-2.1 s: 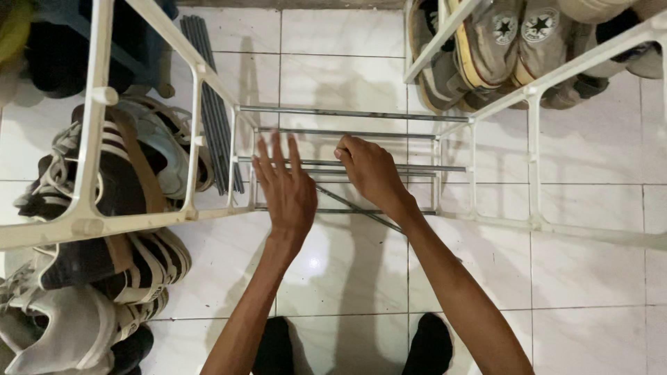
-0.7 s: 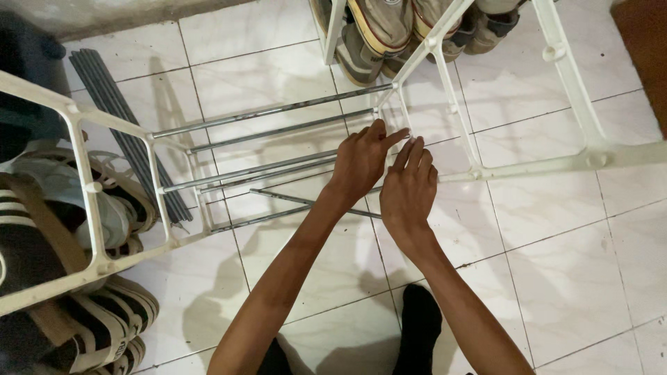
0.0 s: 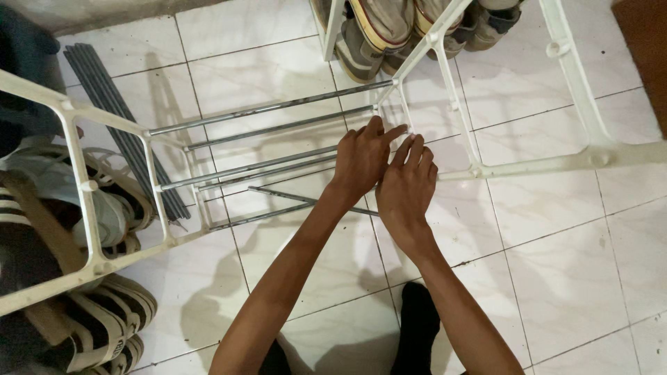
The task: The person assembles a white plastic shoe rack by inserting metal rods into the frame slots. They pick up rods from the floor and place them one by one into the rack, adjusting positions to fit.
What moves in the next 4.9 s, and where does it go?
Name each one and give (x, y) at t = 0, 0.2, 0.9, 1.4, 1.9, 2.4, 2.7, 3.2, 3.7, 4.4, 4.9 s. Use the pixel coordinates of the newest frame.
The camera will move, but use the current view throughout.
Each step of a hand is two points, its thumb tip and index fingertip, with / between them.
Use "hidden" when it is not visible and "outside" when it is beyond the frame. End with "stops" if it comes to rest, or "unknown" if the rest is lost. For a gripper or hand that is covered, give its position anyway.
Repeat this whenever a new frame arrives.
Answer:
left hand: (384, 148)/(403, 126) (385, 156)/(405, 128) (385, 154)/(400, 129) (386, 142)/(379, 139) (389, 140)/(378, 145) (388, 140)/(375, 145) (393, 140)/(378, 148) (359, 144)/(351, 147) (325, 153)/(322, 140) (329, 155)/(319, 157) (360, 145)/(354, 140)
right hand: (391, 177)/(411, 138) (388, 172)/(411, 138) (387, 166)/(410, 134) (389, 166)/(416, 133) (387, 163)/(415, 131) (384, 162)/(411, 132) (384, 164)/(412, 132) (374, 155)/(397, 124) (340, 152)/(340, 147) (334, 155)/(338, 149) (373, 149)/(416, 126)

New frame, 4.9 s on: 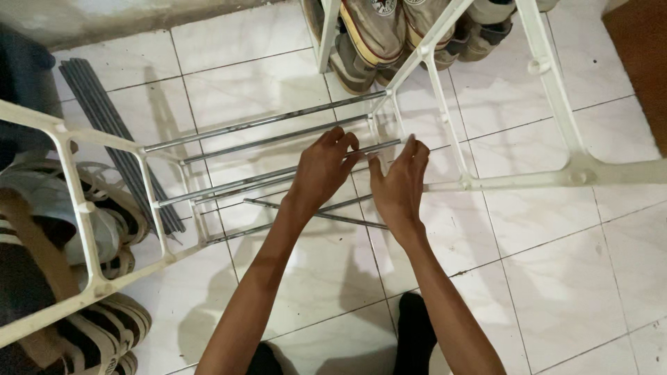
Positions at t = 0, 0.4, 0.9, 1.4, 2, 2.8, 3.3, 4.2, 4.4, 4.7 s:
white plastic shoe rack: (279, 165) (280, 163) (277, 165) (277, 156) (272, 150) (277, 145) (277, 145) (254, 158) (258, 153) (261, 152)
gray metal rod: (279, 173) (279, 170) (276, 172) (277, 162) (271, 153) (277, 151) stops
gray metal rod: (333, 218) (333, 218) (333, 218) (333, 218) (333, 221) (345, 217) (287, 215) (288, 210) (286, 212) (287, 218)
left hand: (359, 155)/(353, 149) (360, 149)/(354, 148) (365, 148)/(349, 154) (363, 142)/(352, 140) (324, 172)/(324, 172) (299, 223)/(299, 219) (251, 210)/(248, 210) (158, 243)/(141, 248) (153, 238)/(133, 232) (151, 232)/(135, 228)
right hand: (372, 158)/(414, 135) (372, 163)/(407, 133) (369, 169)/(406, 134) (367, 162)/(407, 122) (330, 217)/(333, 212) (361, 216)/(355, 212) (308, 214)/(307, 207) (276, 208)/(294, 204) (273, 211)/(293, 207) (271, 218)/(291, 212)

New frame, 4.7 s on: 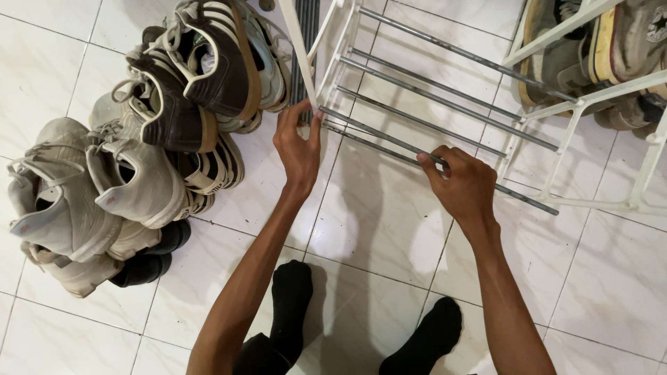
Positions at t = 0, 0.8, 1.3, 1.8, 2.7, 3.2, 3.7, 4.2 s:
left hand: (321, 113)/(312, 103) (319, 116)/(312, 106) (326, 122)/(310, 109) (337, 119)/(311, 109) (344, 119)/(317, 103) (339, 116)/(310, 103) (330, 117)/(316, 106) (323, 113)/(318, 116)
right hand: (418, 156)/(432, 163) (413, 156)/(425, 166) (406, 159)/(416, 169) (376, 143)/(384, 138) (376, 141)/(385, 137) (368, 140)/(374, 135) stops

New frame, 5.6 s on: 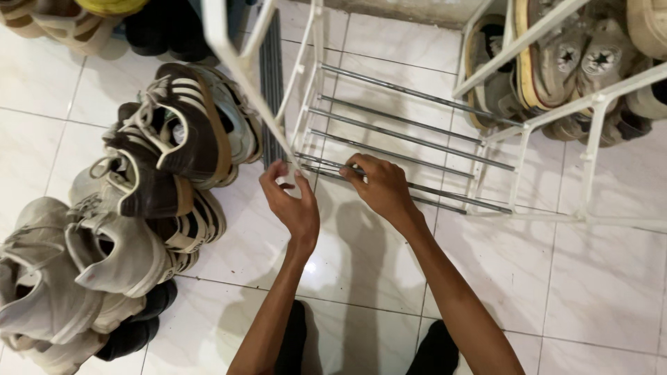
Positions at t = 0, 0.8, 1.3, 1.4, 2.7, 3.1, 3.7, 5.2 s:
gray metal rod: (404, 183) (402, 184) (400, 176) (398, 174) (391, 177) (391, 177) (389, 178) (385, 178)
left hand: (297, 173)/(283, 162) (431, 191)/(442, 181) (491, 207)/(504, 199) (495, 206)/(513, 191) (497, 207)/(510, 199) (497, 206)/(508, 200) (502, 208)/(508, 201) (488, 210)/(480, 199)
right hand: (340, 171)/(351, 169) (431, 195)/(441, 176) (506, 211)/(517, 207) (511, 214)/(524, 218) (509, 213)/(525, 199) (512, 214)/(526, 198) (512, 214)/(524, 204) (511, 217)/(505, 218)

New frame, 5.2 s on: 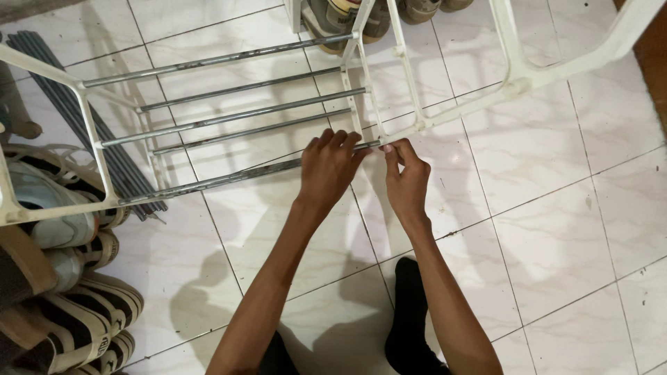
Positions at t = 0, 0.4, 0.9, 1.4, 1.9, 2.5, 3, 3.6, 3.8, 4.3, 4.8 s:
white plastic shoe rack: (236, 116) (239, 115) (236, 115) (237, 119) (241, 112) (256, 112) (300, 100) (334, 91) (351, 82) (353, 73) (358, 74)
gray metal rod: (250, 172) (253, 170) (250, 170) (249, 175) (252, 171) (262, 171) (314, 153) (340, 146) (352, 136) (351, 126) (356, 129)
left hand: (366, 151)/(353, 144) (363, 145)/(356, 143) (364, 141)/(350, 150) (368, 144)/(357, 149) (342, 152)/(341, 149) (290, 166)/(281, 166) (328, 153)/(329, 144) (320, 153)/(317, 147) (333, 141)/(331, 135) (330, 130)/(326, 126) (221, 179)/(219, 176)
right hand: (389, 146)/(386, 148) (387, 145)/(384, 147) (384, 145)/(383, 145) (380, 148)/(381, 141) (375, 146)/(376, 134) (384, 144)/(386, 136) (359, 153)/(368, 139) (358, 150)/(357, 139) (370, 142)/(369, 131) (365, 132)/(367, 120) (260, 177)/(259, 168)

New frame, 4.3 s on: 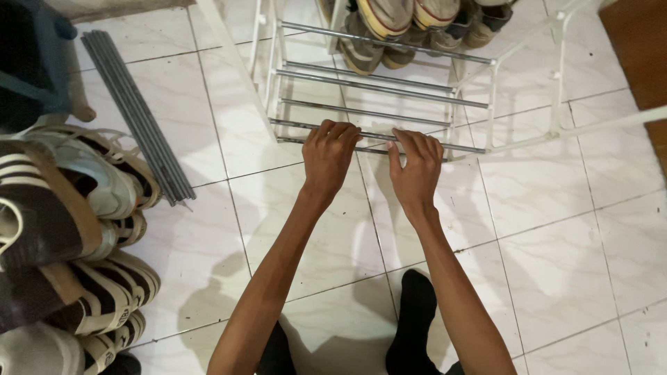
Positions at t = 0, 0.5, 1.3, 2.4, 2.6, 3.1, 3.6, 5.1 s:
gray metal rod: hidden hidden (136, 123) (196, 134) (214, 143) (236, 168) (319, 159) (412, 135)
left hand: (359, 136)/(356, 131) (251, 170)/(249, 167) (161, 227)/(152, 218) (211, 196)/(204, 176) (214, 190)/(215, 160) (238, 167)/(237, 157) (309, 159)/(313, 145) (268, 116)/(252, 87)
right hand: (392, 142)/(395, 131) (291, 170)/(291, 162) (175, 192)/(180, 175) (269, 199)/(270, 183) (295, 193)/(294, 182) (351, 178)/(343, 166) (346, 165)/(346, 155) (386, 138)/(388, 126)

